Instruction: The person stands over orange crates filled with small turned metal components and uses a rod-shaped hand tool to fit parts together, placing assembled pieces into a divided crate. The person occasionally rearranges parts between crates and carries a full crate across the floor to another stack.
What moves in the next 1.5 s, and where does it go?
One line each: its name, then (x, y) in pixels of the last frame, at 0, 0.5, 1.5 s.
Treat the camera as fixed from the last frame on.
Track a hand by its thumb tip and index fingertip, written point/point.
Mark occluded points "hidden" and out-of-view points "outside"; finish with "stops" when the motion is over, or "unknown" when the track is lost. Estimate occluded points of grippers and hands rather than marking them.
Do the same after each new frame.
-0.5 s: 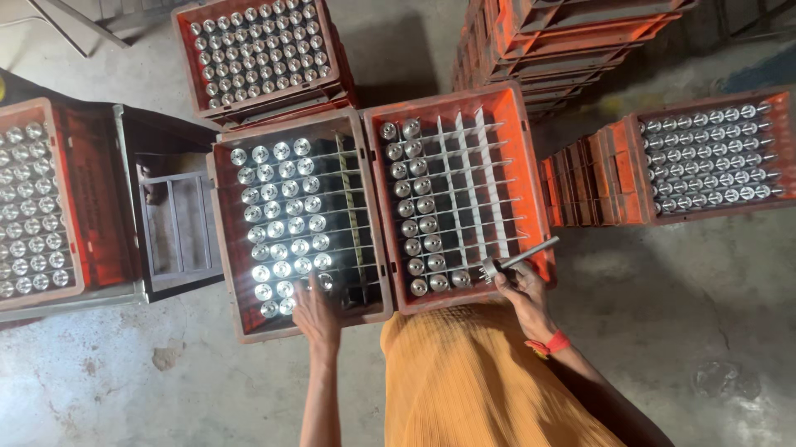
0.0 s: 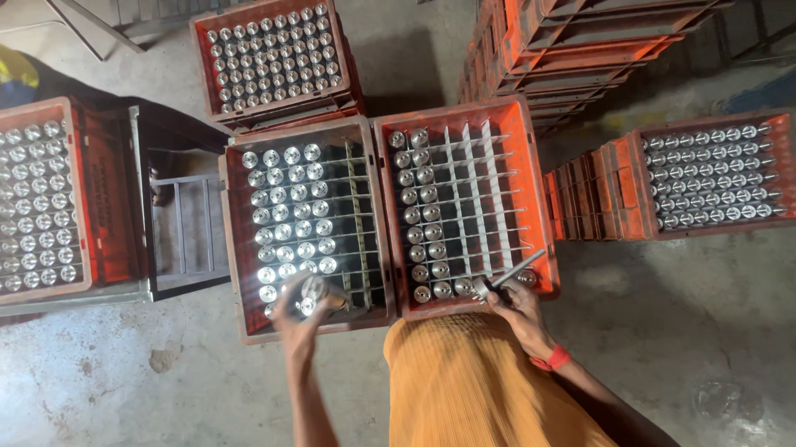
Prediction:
rod-shaped metal hand tool: (510, 273) (501, 267) (529, 268)
small turned metal component: (311, 294) (463, 291) (453, 271)
left hand: (335, 295)/(322, 280) (476, 305)/(464, 289) (337, 283)/(319, 262)
right hand: (487, 295)/(486, 286) (480, 297)/(477, 274) (506, 284)/(507, 275)

